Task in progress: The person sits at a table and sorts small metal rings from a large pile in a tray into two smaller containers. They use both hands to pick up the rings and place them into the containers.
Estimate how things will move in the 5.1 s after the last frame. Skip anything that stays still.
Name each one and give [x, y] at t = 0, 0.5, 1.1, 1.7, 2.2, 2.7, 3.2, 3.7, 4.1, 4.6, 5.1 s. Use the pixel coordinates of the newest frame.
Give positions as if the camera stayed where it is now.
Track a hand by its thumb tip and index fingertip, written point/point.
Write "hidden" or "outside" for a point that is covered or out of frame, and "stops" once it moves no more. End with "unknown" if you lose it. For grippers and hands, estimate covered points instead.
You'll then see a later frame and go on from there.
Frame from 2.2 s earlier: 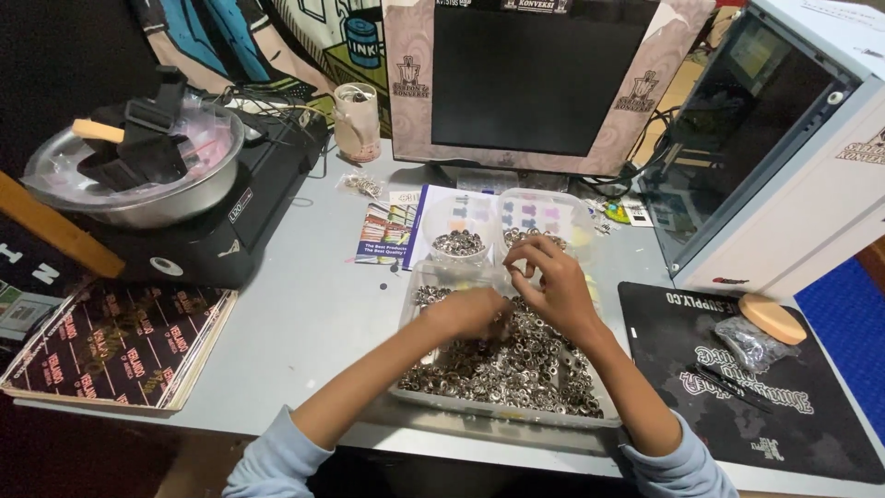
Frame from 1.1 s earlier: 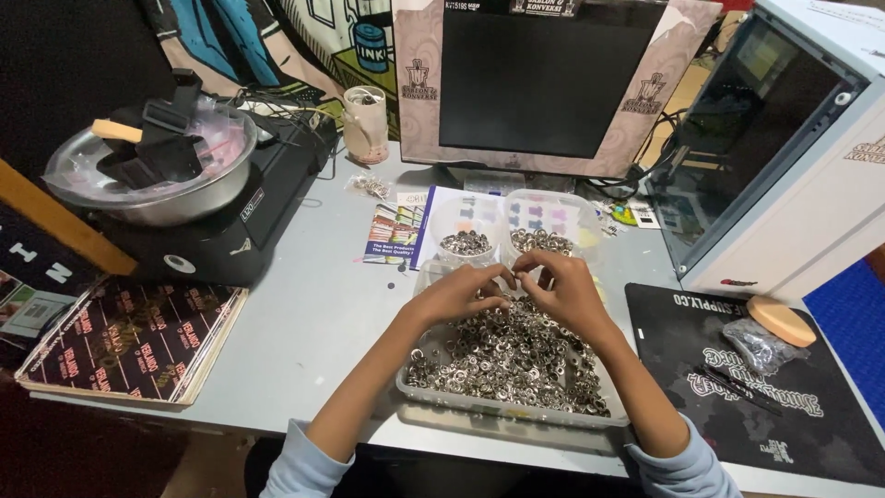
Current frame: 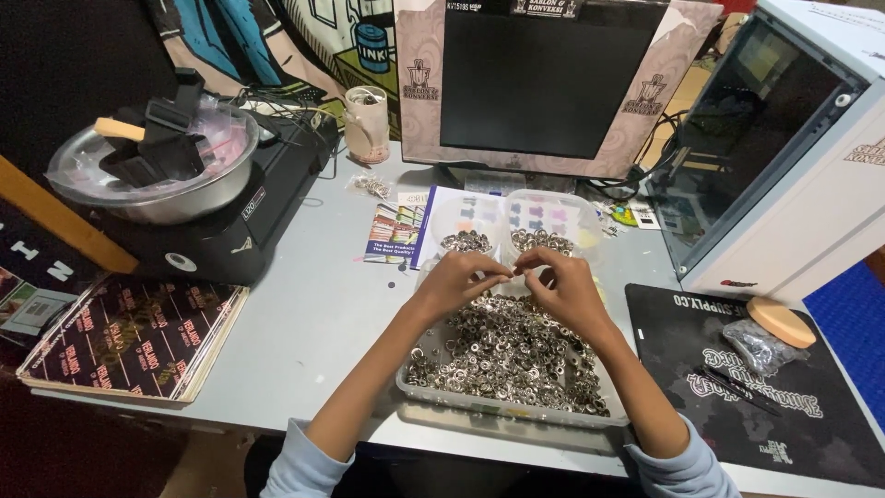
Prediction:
small silver metal ring: [512, 275] [496, 259] hidden hidden hidden hidden hidden hidden hidden hidden hidden
small silver metal ring: hidden hidden hidden [506, 281] [511, 279] [510, 271] [509, 272] [480, 239] hidden hidden hidden
left hand: [504, 280]/[509, 274] [491, 262]/[498, 256] [492, 278]/[502, 279] [508, 275]/[514, 271] [511, 282]/[514, 266] [505, 272]/[507, 263] [504, 277]/[506, 271] [478, 241]/[468, 242] [494, 258]/[493, 251] [503, 294]/[505, 290] [502, 295]/[505, 289]
right hand: [525, 278]/[514, 267] [523, 285]/[509, 279] [518, 346]/[511, 337] [506, 295]/[504, 283] [519, 283]/[518, 266] [519, 277]/[511, 259] [518, 277]/[511, 267] [512, 309]/[499, 304] [519, 321]/[501, 314] [529, 333]/[519, 326] [517, 315]/[506, 306]

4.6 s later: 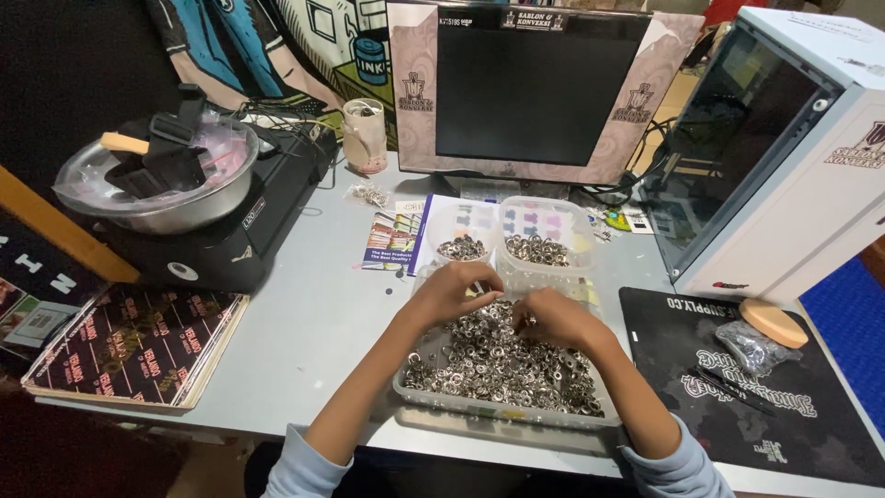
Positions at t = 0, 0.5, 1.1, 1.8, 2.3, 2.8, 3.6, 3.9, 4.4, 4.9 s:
small silver metal ring: hidden hidden hidden [499, 283] [526, 259] hidden hidden hidden hidden hidden
small silver metal ring: hidden hidden hidden hidden hidden hidden [502, 279] [493, 261] hidden hidden
left hand: [497, 298]/[499, 293] [496, 299]/[499, 293] [500, 294]/[501, 286] [496, 284]/[499, 277] [498, 280]/[502, 269] [502, 284]/[503, 280] [499, 283]/[505, 266] [488, 268]/[495, 255] [468, 251]/[477, 237] [487, 270]/[493, 263]
right hand: [524, 335]/[514, 329] [511, 318]/[500, 309] [508, 316]/[501, 308] [512, 293]/[505, 286] [528, 272]/[525, 257] [507, 344]/[497, 332] [511, 292]/[507, 273] [510, 294]/[504, 281] [509, 336]/[482, 322] [508, 337]/[500, 334]

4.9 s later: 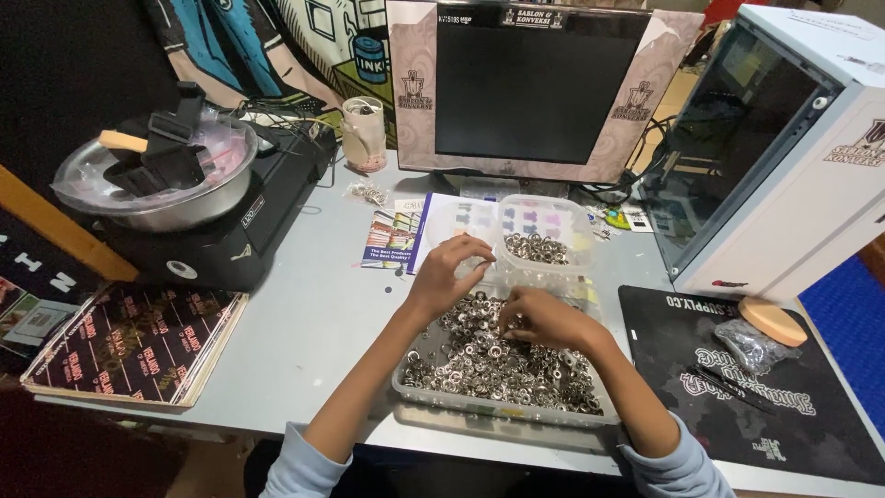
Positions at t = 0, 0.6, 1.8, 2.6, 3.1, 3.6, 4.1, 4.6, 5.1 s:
left hand: [486, 268]/[492, 261] [500, 280]/[504, 269] [468, 245]/[476, 231] [489, 406]/[472, 366] [485, 343]/[499, 334] [496, 341]/[507, 319] [493, 341]/[502, 330] [466, 254]/[472, 230] [496, 372]/[506, 348]
right hand: [507, 335]/[499, 332] [509, 295]/[505, 285] [499, 320]/[493, 303] [519, 403]/[508, 371] [512, 340]/[500, 333] [507, 339]/[500, 327] [519, 360]/[505, 342] [513, 374]/[508, 366] [513, 357]/[504, 343]

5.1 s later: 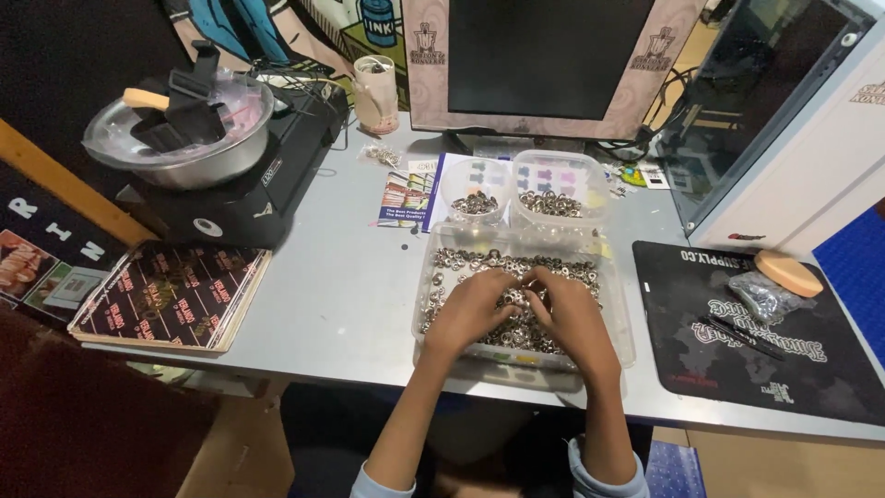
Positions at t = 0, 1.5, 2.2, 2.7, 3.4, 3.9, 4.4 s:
left hand: [512, 312]/[521, 290] [502, 300]/[514, 294] [517, 306]/[520, 294] [513, 277]/[516, 267] [487, 297]/[483, 288] [497, 271]/[495, 267] [502, 268]/[505, 262]
right hand: [528, 297]/[520, 285] [533, 260]/[520, 246] [537, 292]/[530, 281] [528, 281]/[513, 264] [536, 238]/[528, 235] [542, 233]/[532, 222] [533, 251]/[522, 243]

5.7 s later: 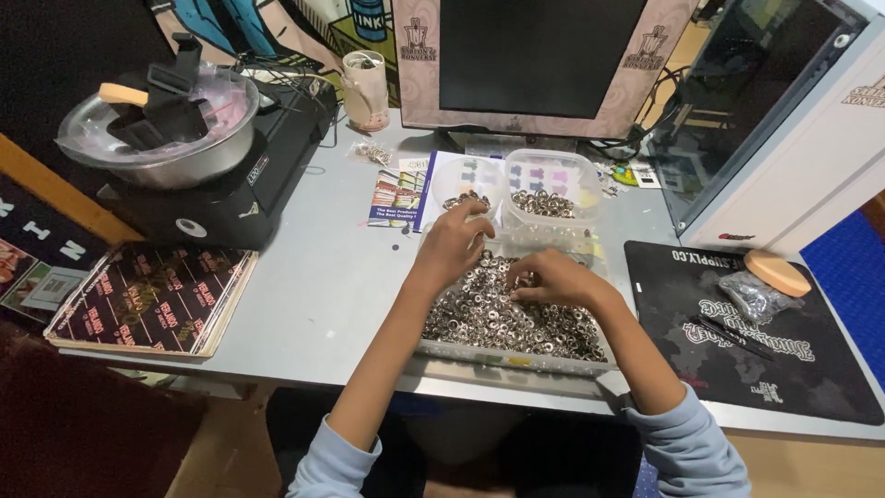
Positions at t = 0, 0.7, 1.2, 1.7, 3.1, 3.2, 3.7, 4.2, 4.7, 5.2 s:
small silver metal ring: hidden [513, 252] [511, 250] [480, 203] hidden hidden hidden hidden hidden hidden
left hand: [478, 240]/[486, 240] [507, 259]/[512, 248] [509, 254]/[508, 245] [472, 217]/[484, 195] [487, 236]/[497, 231] [482, 228]/[494, 222] [473, 227]/[491, 214] [491, 256]/[499, 258] [496, 266]/[502, 261] [497, 272]/[500, 267]
right hand: [511, 297]/[501, 283] [517, 260]/[519, 247] [515, 257]/[525, 252] [521, 294]/[513, 283] [524, 280]/[515, 271] [524, 290]/[518, 281] [524, 294]/[520, 287] [521, 296]/[519, 290] [520, 293]/[517, 284] [521, 299]/[520, 296]

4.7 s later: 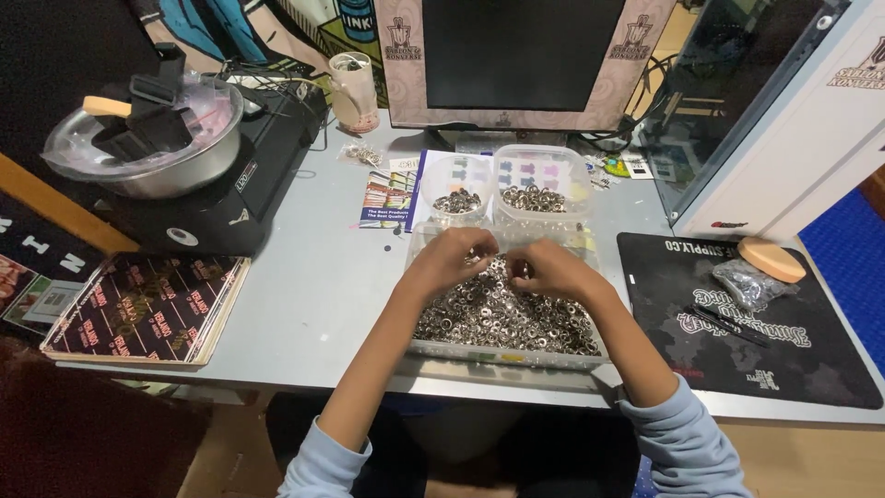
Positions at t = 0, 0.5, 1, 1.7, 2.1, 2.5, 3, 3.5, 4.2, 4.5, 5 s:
small silver metal ring: hidden hidden [501, 260] [499, 251] [498, 255] [495, 251] [497, 250] [496, 242] [477, 212] hidden hidden
left hand: [487, 263]/[493, 258] [488, 269]/[491, 264] [492, 271]/[496, 259] [493, 257]/[490, 254] [492, 260]/[485, 256] [488, 254]/[492, 246] [490, 253]/[494, 247] [491, 247]/[496, 240] [474, 221]/[480, 210] [456, 219]/[465, 184] [461, 230]/[474, 223]
right hand: [512, 289]/[509, 280] [513, 295]/[512, 292] [508, 272]/[505, 265] [506, 254]/[503, 250] [507, 264]/[499, 255] [508, 268]/[499, 258] [507, 271]/[501, 258] [509, 272]/[501, 262] [510, 273]/[499, 258] [511, 274]/[499, 258] [511, 295]/[502, 288]

